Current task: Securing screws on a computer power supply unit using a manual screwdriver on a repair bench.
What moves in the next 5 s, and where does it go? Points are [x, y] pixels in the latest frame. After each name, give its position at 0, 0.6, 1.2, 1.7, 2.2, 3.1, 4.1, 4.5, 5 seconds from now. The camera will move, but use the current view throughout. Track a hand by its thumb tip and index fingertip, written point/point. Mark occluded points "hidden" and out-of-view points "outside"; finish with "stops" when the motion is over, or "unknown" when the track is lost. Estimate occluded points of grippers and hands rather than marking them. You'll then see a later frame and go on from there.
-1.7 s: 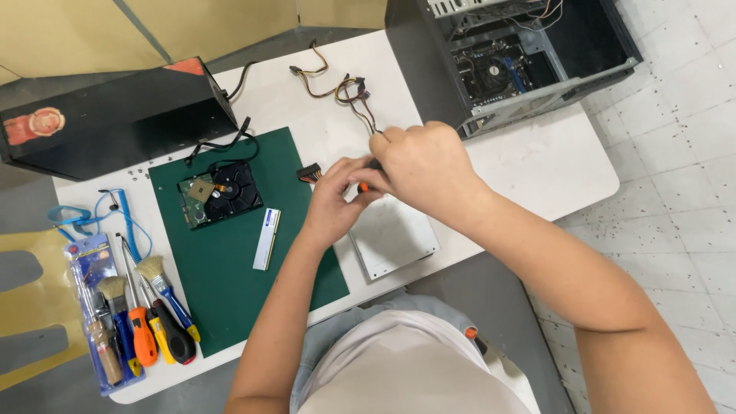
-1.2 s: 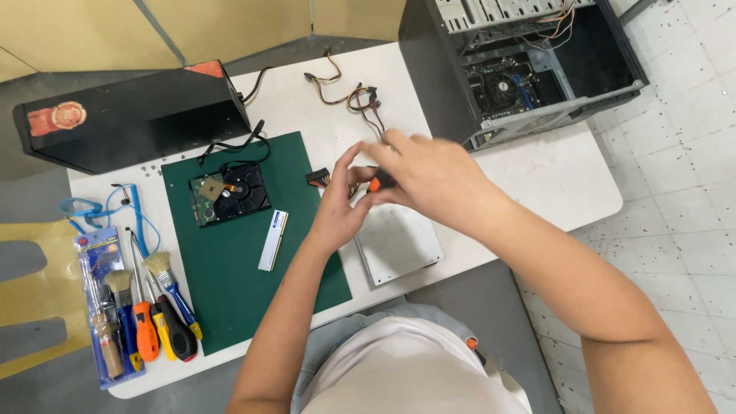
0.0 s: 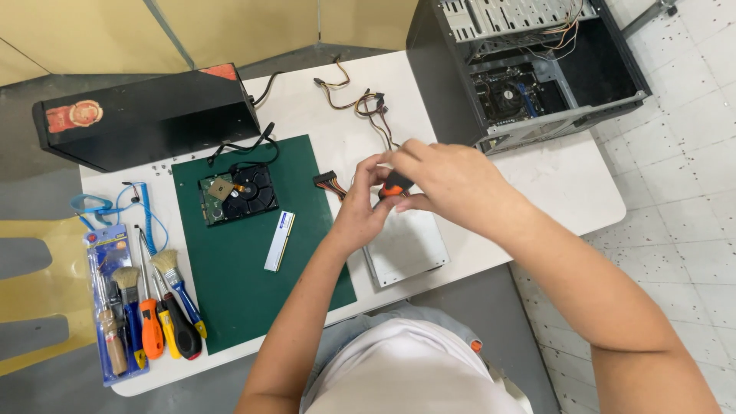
orange and black long screwdriver: [392, 190] [385, 203] [390, 197] [387, 208] [383, 220] [480, 173] [465, 210] [458, 227] [460, 169]
left hand: [398, 197]/[390, 153] [399, 215]/[376, 156] [384, 241]/[371, 212] [381, 236]/[365, 207] [376, 241]/[366, 207] [428, 212]/[429, 195] [422, 218]/[417, 207] [422, 218]/[419, 206] [430, 219]/[419, 203]
right hand: [399, 202]/[395, 173] [405, 212]/[394, 192] [404, 203]/[392, 180] [397, 193]/[380, 196] [390, 232]/[380, 201] [475, 176]/[482, 148] [462, 214]/[458, 201] [463, 243]/[453, 240] [473, 193]/[460, 176]

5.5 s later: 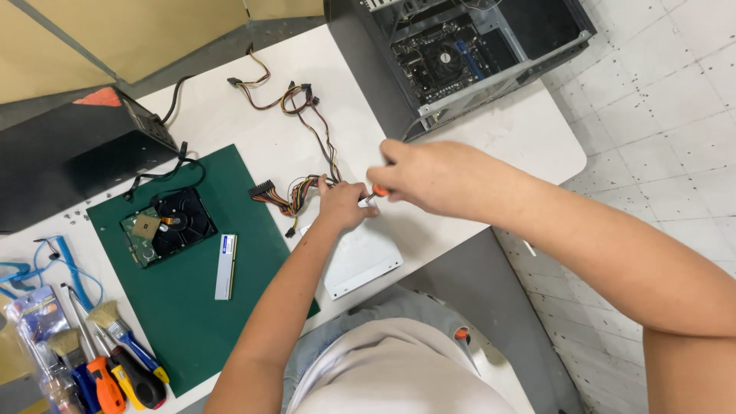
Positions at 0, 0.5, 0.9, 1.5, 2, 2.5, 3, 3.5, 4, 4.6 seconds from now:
orange and black long screwdriver: [379, 191] [388, 183] [386, 178] [382, 191] [388, 187] [390, 192] [393, 188] [492, 187] [485, 220] [512, 223]
left hand: [379, 211]/[367, 199] [379, 211]/[367, 198] [380, 212]/[367, 199] [380, 211]/[368, 199] [380, 212]/[368, 199] [380, 212]/[369, 199] [379, 210]/[369, 199] [370, 211]/[364, 201] [374, 233]/[365, 209] [356, 238]/[359, 223]
right hand: [389, 190]/[387, 175] [387, 175]/[408, 154] [379, 185]/[400, 159] [403, 195]/[390, 174] [390, 195]/[404, 166] [393, 205]/[378, 171] [403, 188]/[408, 164] [539, 179]/[542, 161] [543, 223]/[546, 210] [613, 239]/[586, 211]

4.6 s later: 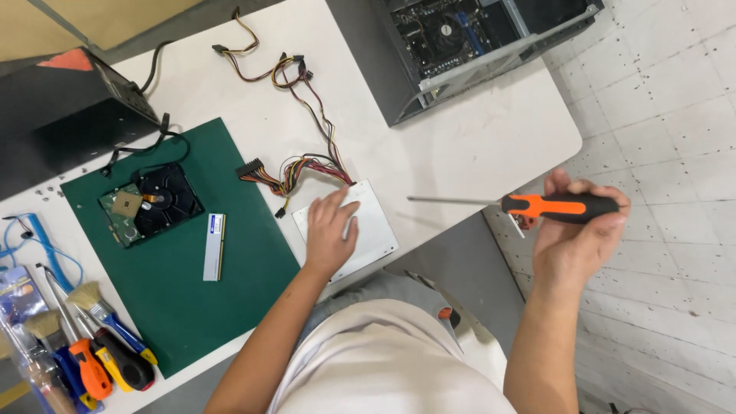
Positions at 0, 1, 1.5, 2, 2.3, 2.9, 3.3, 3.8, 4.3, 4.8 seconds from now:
orange and black long screwdriver: [517, 205] [388, 242] [457, 251] [469, 265] [433, 258] [390, 271] [414, 258] [452, 238] [465, 229] [471, 221]
small metal screw: hidden hidden hidden hidden hidden [259, 255] [307, 258] [343, 252] [354, 248] [369, 245]
left hand: [352, 221]/[356, 205] [237, 261]/[236, 250] [72, 222]/[69, 211] [70, 199]/[68, 196] [66, 212]/[69, 209] [257, 255]/[260, 253] [280, 253]/[294, 249] [329, 256]/[336, 253] [342, 250]/[347, 249] [365, 250]/[364, 242]
right hand: [622, 222]/[594, 193] [426, 231]/[441, 205] [489, 229]/[487, 234] [503, 252]/[508, 255] [464, 249]/[469, 250] [425, 266]/[432, 266] [459, 250]/[467, 250] [510, 226]/[522, 221] [525, 215]/[539, 209] [519, 208]/[533, 195]

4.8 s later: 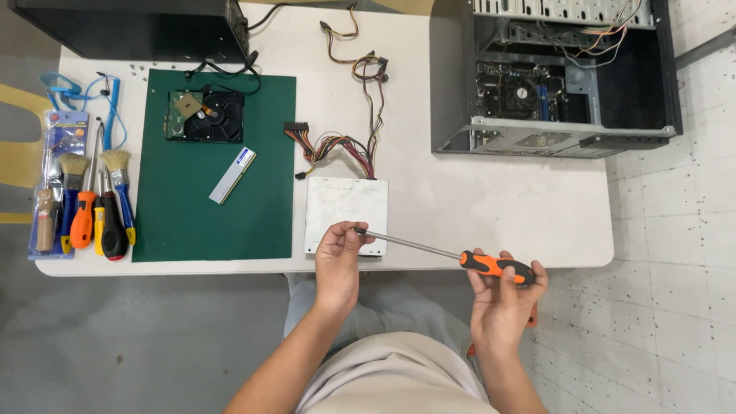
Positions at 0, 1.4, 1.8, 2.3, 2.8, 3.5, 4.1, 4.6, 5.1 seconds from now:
orange and black long screwdriver: [462, 259] [423, 263] [410, 260] [402, 267] [399, 258] [408, 246] [410, 249] [414, 247] [415, 241]
small metal screw: [359, 230] [377, 250] [374, 252] [373, 255] hidden hidden hidden hidden hidden
left hand: [353, 230]/[356, 226] [382, 257]/[379, 248] [382, 257]/[379, 248] [395, 288]/[394, 237] [397, 263]/[412, 246] [405, 256]/[420, 236] [401, 262]/[424, 227] [417, 266]/[420, 206] [404, 250]/[418, 217]
right hand: [512, 267]/[532, 263] [427, 280]/[442, 265] [414, 275]/[424, 266] [396, 282]/[447, 281] [454, 287]/[401, 264] [451, 278]/[401, 252] [430, 268]/[428, 240] [411, 257]/[426, 231] [410, 244]/[456, 233]

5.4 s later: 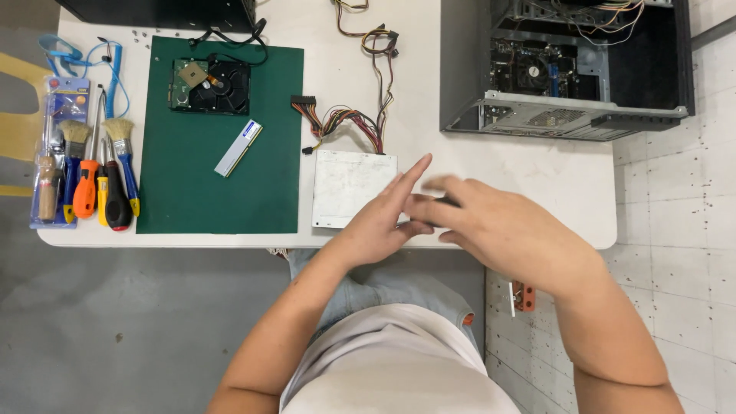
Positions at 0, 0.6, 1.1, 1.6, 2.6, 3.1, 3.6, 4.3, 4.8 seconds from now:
orange and black long screwdriver: [422, 208] [417, 219] [415, 225] [408, 236] [460, 212] [450, 227] [441, 240] [444, 217] [471, 224]
small metal screw: hidden hidden hidden hidden hidden hidden hidden [321, 165] [342, 197]
left hand: [425, 227]/[431, 166] [416, 232]/[421, 161] [428, 236]/[411, 152] [368, 239]/[379, 196] [157, 106]/[160, 96] [158, 48]/[151, 46] [159, 45]/[159, 45] [308, 163]/[311, 171] [329, 200]/[337, 183]
right hand: [440, 233]/[423, 214] [446, 241]/[421, 224] [425, 243]/[426, 223] [425, 266]/[411, 249] [529, 214]/[536, 194] unknown

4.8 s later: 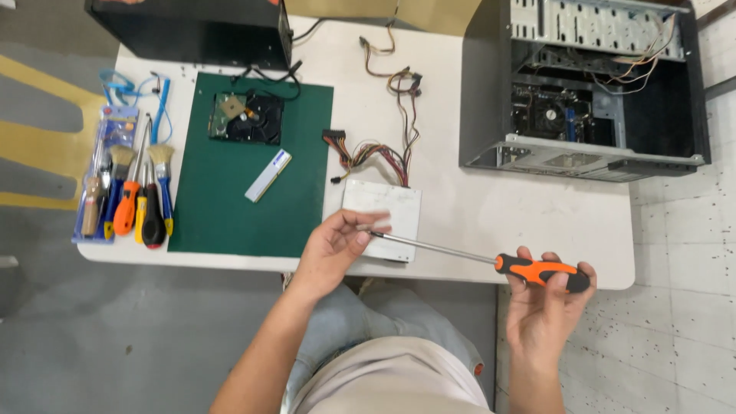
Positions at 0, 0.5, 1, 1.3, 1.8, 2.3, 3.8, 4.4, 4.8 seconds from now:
orange and black long screwdriver: [495, 263] [424, 256] [384, 252] [368, 253] [359, 248] [346, 246] [344, 254] [353, 260] [359, 249]
small metal screw: [375, 233] [348, 254] [335, 249] [330, 251] hidden hidden hidden hidden hidden
left hand: [363, 237]/[370, 220] [339, 240]/[337, 227] [342, 239]/[339, 228] [343, 239]/[341, 228] [357, 266]/[353, 227] [345, 262]/[354, 206] [360, 260]/[364, 239] [343, 260]/[380, 214] [368, 259]/[373, 225]
right hand: [563, 276]/[581, 265] [436, 262]/[473, 245] [388, 260]/[404, 243] [366, 269]/[378, 244] [348, 244]/[390, 252] [376, 253]/[342, 251] [335, 261]/[363, 246] [361, 281]/[362, 245] [352, 280]/[389, 241]

